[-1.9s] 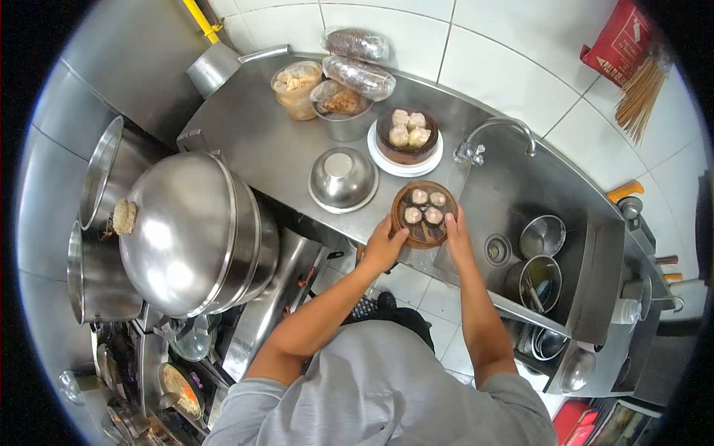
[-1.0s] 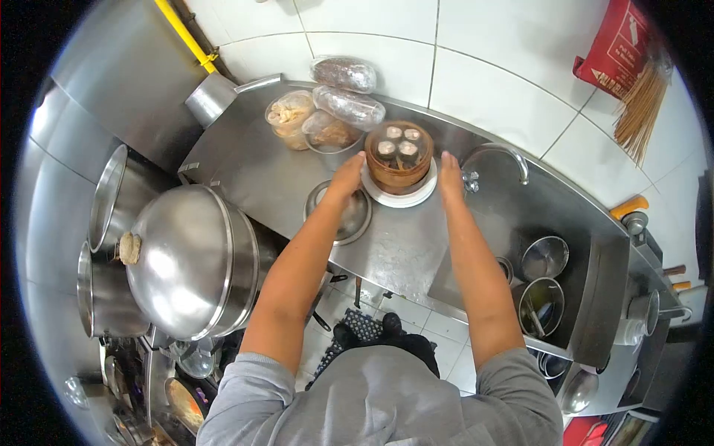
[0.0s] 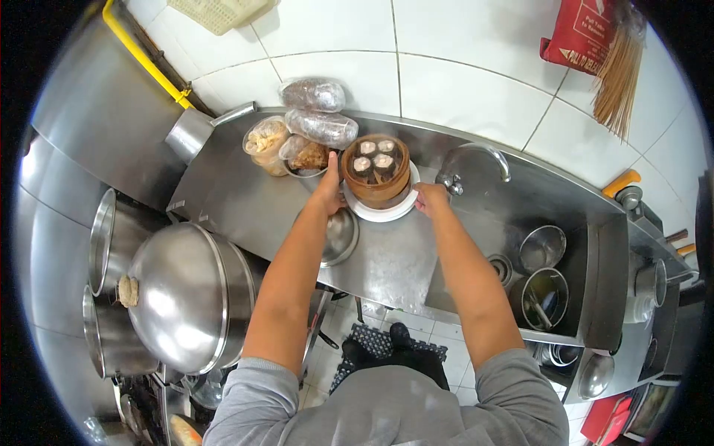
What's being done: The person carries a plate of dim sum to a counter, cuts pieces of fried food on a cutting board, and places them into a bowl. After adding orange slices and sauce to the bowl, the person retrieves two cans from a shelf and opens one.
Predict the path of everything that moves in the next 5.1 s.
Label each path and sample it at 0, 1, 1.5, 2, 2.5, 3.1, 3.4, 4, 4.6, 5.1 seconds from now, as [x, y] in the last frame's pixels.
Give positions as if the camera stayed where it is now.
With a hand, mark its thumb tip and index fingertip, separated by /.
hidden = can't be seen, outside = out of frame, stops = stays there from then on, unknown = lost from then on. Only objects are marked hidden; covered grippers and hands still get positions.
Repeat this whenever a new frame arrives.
bamboo steamer with pink dumplings: [375, 165] [381, 170] [446, 302] outside outside hidden hidden hidden hidden hidden
bamboo steamer with yellow dumplings: [378, 195] [390, 209] hidden hidden hidden outside hidden hidden hidden hidden
round white plate: [382, 191] [389, 197] [446, 309] [529, 442] outside outside outside hidden hidden hidden
left hand: [332, 148]/[348, 163] [338, 146]/[354, 157] [401, 262]/[422, 269] [555, 414]/[547, 407] [611, 425]/[605, 420] unknown
right hand: [413, 182]/[417, 183] [417, 198]/[424, 188] [465, 328]/[476, 302] outside/[528, 443] outside outside unknown

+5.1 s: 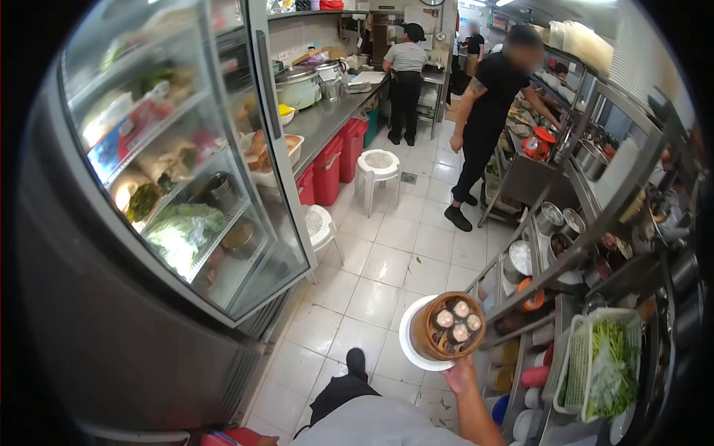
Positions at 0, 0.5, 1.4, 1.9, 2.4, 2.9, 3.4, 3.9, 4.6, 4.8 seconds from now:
bamboo steamer with pink dumplings: [453, 326] [438, 202] [411, 102] [405, 84] [397, 78] [384, 78] [367, 79] [360, 75] hidden hidden
bamboo steamer with yellow dumplings: [422, 333] [416, 217] [401, 114] [398, 93] [391, 84] [384, 85] [370, 86] [363, 81] hidden hidden
round white plate: [432, 333] [423, 217] [404, 112] [400, 92] [393, 83] [383, 84] [369, 85] [363, 80] hidden hidden
left hand: [280, 435]/[281, 441] [338, 231]/[335, 234] [338, 206]/[335, 213] [361, 102]/[358, 103] [357, 88]/[356, 93] [358, 94]/[356, 97] [366, 99]/[368, 103] [397, 164]/[398, 169] [432, 205]/[433, 212] [427, 222]/[429, 229]
right hand: [458, 348]/[460, 336] [443, 239]/[447, 236] [419, 122]/[419, 124] [411, 100]/[412, 101] [402, 87]/[401, 89] [391, 87]/[390, 87] [375, 87]/[374, 88] [392, 124]/[393, 126] [401, 165]/[396, 175] [372, 177]/[371, 179]

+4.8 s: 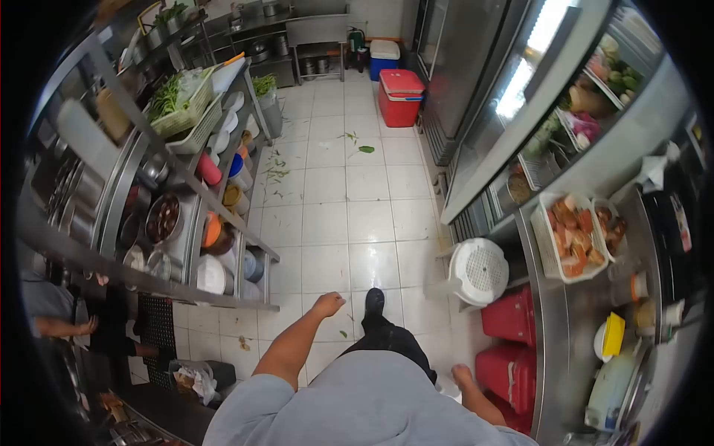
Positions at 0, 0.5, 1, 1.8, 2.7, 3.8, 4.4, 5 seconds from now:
glass refrigerator door: [519, 117] [504, 130] [279, 8] stops
square white bowl: hidden hidden hidden hidden hidden hidden [236, 117] [245, 89]
left hand: [344, 299]/[339, 298] [311, 262]/[308, 268] [309, 180]/[304, 188] [285, 132]/[286, 142] [240, 100]/[238, 110] [227, 150]/[228, 155] [246, 122]/[243, 128] [258, 91]/[255, 98]
right hand: [449, 366]/[450, 365] [450, 186]/[449, 184] [454, 185]/[458, 188] [353, 77]/[353, 80] [297, 69]/[298, 72] [249, 54]/[248, 59] [183, 72]/[186, 75] [186, 59]/[184, 63]

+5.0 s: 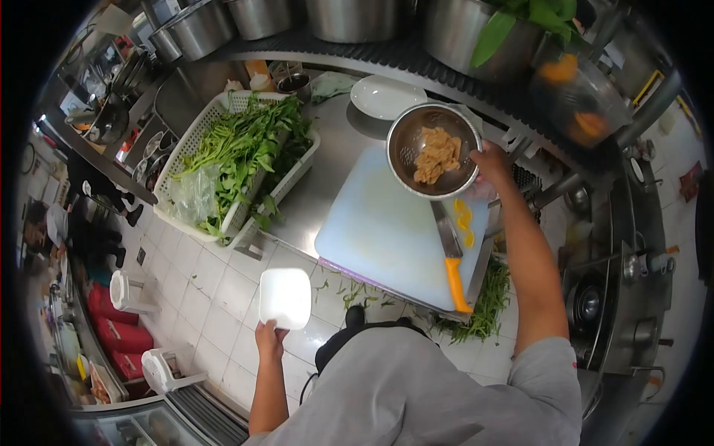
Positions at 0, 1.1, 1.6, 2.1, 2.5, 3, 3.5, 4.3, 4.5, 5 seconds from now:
square white bowl: [284, 298] [335, 249] [348, 178] [371, 162] stops
steel colander: [434, 151] [462, 133] stops
orange-handled knife: [450, 248] [450, 248] [450, 248] [448, 238] [472, 299] [466, 302] [450, 294] [408, 249] [427, 256] [441, 301]
fried food piece: [427, 171] [405, 228] [405, 228] [405, 228] [407, 243] [397, 248] [405, 257] [405, 254] [404, 254] [411, 258]
fried food piece: [437, 139] [434, 168] stops
left hand: [273, 318]/[273, 309] [313, 264]/[314, 255] [327, 193]/[324, 187] [377, 210]/[366, 190] [409, 250]/[409, 226] [392, 255]/[388, 239] [402, 265]/[403, 249] [395, 263]/[396, 244] [394, 266]/[397, 248] [406, 270]/[409, 258]
right hand: [472, 150]/[470, 146] [493, 140]/[498, 135] [472, 175]/[472, 174] [453, 281]/[464, 257] [480, 337]/[485, 323] [478, 334]/[482, 329] [473, 326]/[483, 319] [428, 280]/[441, 273] [443, 293]/[458, 288] [463, 338]/[477, 332]

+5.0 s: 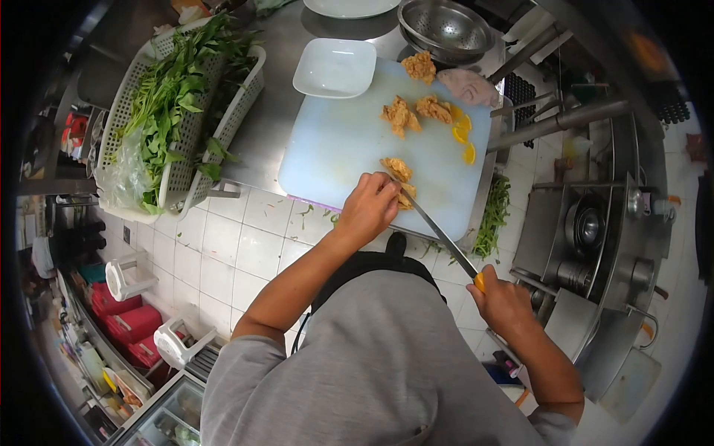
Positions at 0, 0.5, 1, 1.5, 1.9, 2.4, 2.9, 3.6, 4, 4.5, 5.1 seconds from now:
orange-handled knife: [442, 236] [426, 204] [430, 242] [400, 164] [463, 248] [473, 241] [475, 226] [425, 187] [451, 201] [465, 236] [432, 192]
fried food piece: [399, 185] [390, 187] [400, 172] [344, 69] [338, 63] stops
fried food piece: [399, 115] [399, 115] [399, 115] [399, 115] [408, 123] [419, 169] [420, 186] [424, 189] [422, 184] [426, 181] [431, 179]
left hand: [394, 199]/[398, 186] [386, 212]/[376, 177] [416, 182]/[401, 142] [358, 66]/[346, 53] [389, 131]/[410, 105] [404, 181]/[415, 152] [409, 195]/[419, 175] [408, 190]/[412, 173] [405, 205]/[412, 180] [408, 190]/[417, 175] [412, 193]/[419, 178]
right hand: [471, 285]/[487, 277] [442, 247]/[459, 238] [436, 271]/[441, 273] [405, 197]/[412, 202] [461, 280]/[468, 284] [475, 271]/[486, 272] [496, 269]/[510, 259] [455, 233]/[471, 224] [467, 251]/[485, 247] [477, 280]/[494, 276] [445, 235]/[462, 229]

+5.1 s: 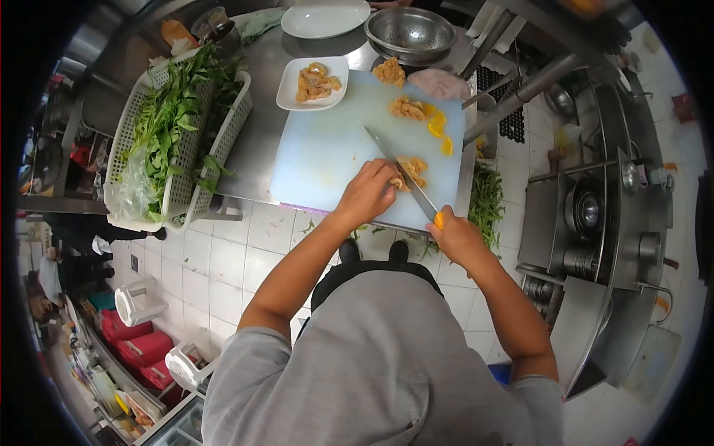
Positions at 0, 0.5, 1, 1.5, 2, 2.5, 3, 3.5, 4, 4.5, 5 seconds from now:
orange-handled knife: [411, 184] [440, 216] [453, 243] [371, 167] [466, 224] [455, 207] [455, 196] [411, 158] [434, 182] [413, 169] [426, 214]
fried food piece: [409, 173] [409, 171] [420, 173] [330, 98] [314, 89] stops
fried food piece: [407, 108] [407, 108] [407, 108] [407, 108] [415, 106] [399, 156] [401, 155] [401, 151] [402, 150] [398, 154] [405, 151]
left hand: [391, 187]/[395, 172] [393, 183]/[394, 169] [428, 187]/[426, 156] [340, 86]/[333, 76] [405, 117]/[412, 97] [390, 176]/[397, 162] [385, 162]/[398, 146] [382, 158]/[389, 142] [385, 154]/[389, 144] [379, 162]/[383, 145] [420, 158]/[417, 135]
right hand: [429, 224]/[446, 217] [466, 256]/[484, 244] [457, 270]/[457, 276] [382, 192]/[391, 203] [467, 266]/[471, 272] [469, 247]/[484, 244] [481, 234]/[497, 226] [434, 195]/[450, 182] [463, 221]/[480, 208] [430, 202]/[445, 199] [427, 240]/[431, 245]

